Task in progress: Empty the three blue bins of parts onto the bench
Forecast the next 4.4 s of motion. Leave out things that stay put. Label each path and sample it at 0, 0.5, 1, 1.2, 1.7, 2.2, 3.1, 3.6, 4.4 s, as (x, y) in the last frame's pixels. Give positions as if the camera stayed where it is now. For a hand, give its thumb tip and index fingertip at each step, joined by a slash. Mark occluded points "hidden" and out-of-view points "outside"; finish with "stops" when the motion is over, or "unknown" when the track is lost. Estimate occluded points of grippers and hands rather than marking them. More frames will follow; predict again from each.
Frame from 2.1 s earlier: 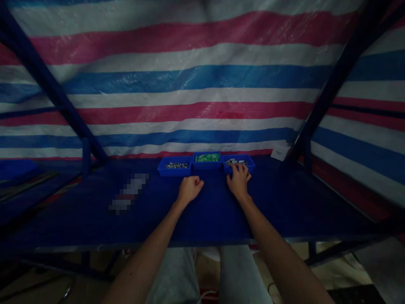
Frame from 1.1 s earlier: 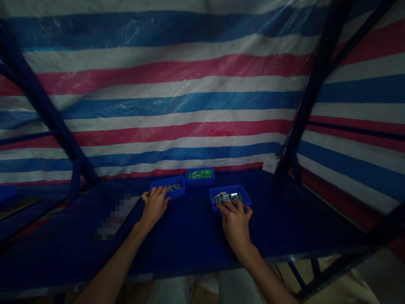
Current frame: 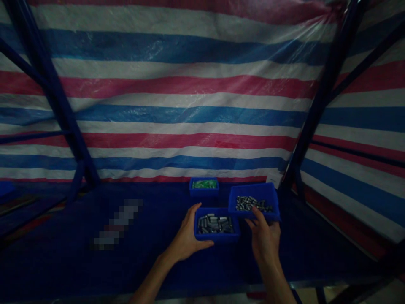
blue plastic bin: (254, 202) (213, 208) (214, 199) (192, 197) (173, 192) stops
blue plastic bin: (216, 225) (211, 226) (213, 226) (213, 226) (216, 224) (219, 233) (233, 207) (237, 216) (240, 202)
bunch of silver metal parts: (216, 225) (206, 226) (208, 225) (208, 225) (205, 225) (206, 235) (224, 209) (229, 219) (235, 202)
left hand: (211, 240)/(201, 202) (211, 239)/(200, 206) (203, 223)/(182, 191) (185, 213)/(178, 182) (168, 199)/(166, 182) (176, 197)/(170, 179) (196, 228)/(195, 233) stops
right hand: (253, 207)/(262, 201) (223, 224)/(218, 195) (217, 208)/(223, 200) (205, 212)/(211, 193) (194, 253)/(198, 209) (194, 265)/(202, 216) (215, 228)/(222, 199) (220, 228)/(223, 199) (233, 217)/(236, 188)

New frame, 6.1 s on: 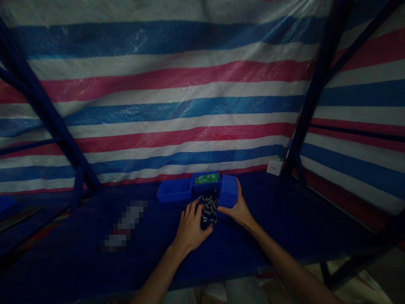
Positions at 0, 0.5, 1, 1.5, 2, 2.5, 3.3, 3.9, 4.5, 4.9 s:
blue plastic bin: (228, 192) (215, 189) (213, 188) (220, 188) (249, 182) (243, 184) stops
left hand: (209, 223)/(206, 208) (216, 223)/(211, 196) (216, 219)/(209, 198) (218, 224)/(218, 202) (218, 225)/(216, 199) (210, 214)/(204, 199) (207, 214)/(211, 203) (214, 211)/(211, 197) (211, 213)/(208, 200) (217, 206)/(212, 193)
right hand: (218, 206)/(238, 176) (209, 209)/(223, 173) (211, 209)/(220, 171) (218, 206)/(224, 173) (261, 173)/(259, 172) (252, 180)/(258, 177) (218, 214)/(215, 207) (212, 204)/(211, 195) (213, 202)/(211, 195) (216, 200)/(211, 194)

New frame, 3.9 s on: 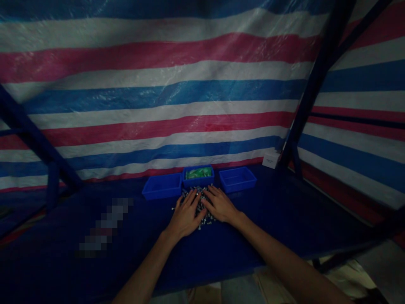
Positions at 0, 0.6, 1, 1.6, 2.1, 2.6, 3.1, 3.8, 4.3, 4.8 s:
bunch of green parts bags: (199, 173) (199, 173) (199, 173) (199, 173) (199, 173) (199, 173) (198, 176) (199, 187) (204, 193) (204, 193)
left hand: (205, 209)/(202, 193) (202, 210)/(198, 197) (207, 203)/(203, 189) (204, 206)/(201, 190) (201, 205)/(199, 194) (206, 204)/(201, 191) (205, 203)/(201, 193) (197, 197)/(195, 195) (201, 200)/(197, 181) (201, 198)/(197, 182)
right hand: (202, 201)/(202, 191) (204, 199)/(202, 192) (206, 197)/(202, 190) (202, 203)/(198, 194) (195, 200)/(192, 194) (197, 166)/(195, 167) (201, 167)/(199, 169) (199, 177)/(197, 173) (198, 176)/(192, 169) (200, 171)/(195, 165)

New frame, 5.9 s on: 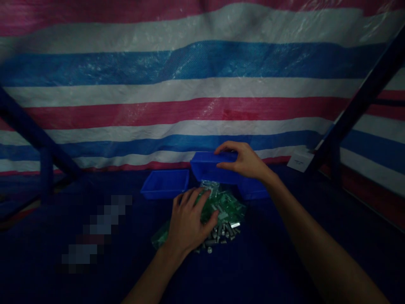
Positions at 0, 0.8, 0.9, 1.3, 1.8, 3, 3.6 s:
blue plastic bin: (216, 169) (212, 169) (212, 171) (210, 170) (211, 174) stops
bunch of green parts bags: (221, 206) (218, 207) (218, 207) (218, 209) (213, 210) (213, 210) (207, 211)
small green parts bag: (161, 236) (161, 236) (161, 236) (161, 236) (161, 236) (161, 236) (158, 249)
left hand: (215, 210)/(213, 193) (220, 218)/(218, 200) (220, 218)/(218, 200) (221, 219)/(218, 199) (208, 203)/(204, 189) (186, 197)/(191, 183) (166, 241)/(160, 221)
right hand: (218, 164)/(215, 155) (217, 160)/(212, 157) (217, 162)/(211, 159) (217, 161)/(209, 158) (216, 165)/(209, 162) (236, 178)/(230, 172) (220, 224)/(215, 205)

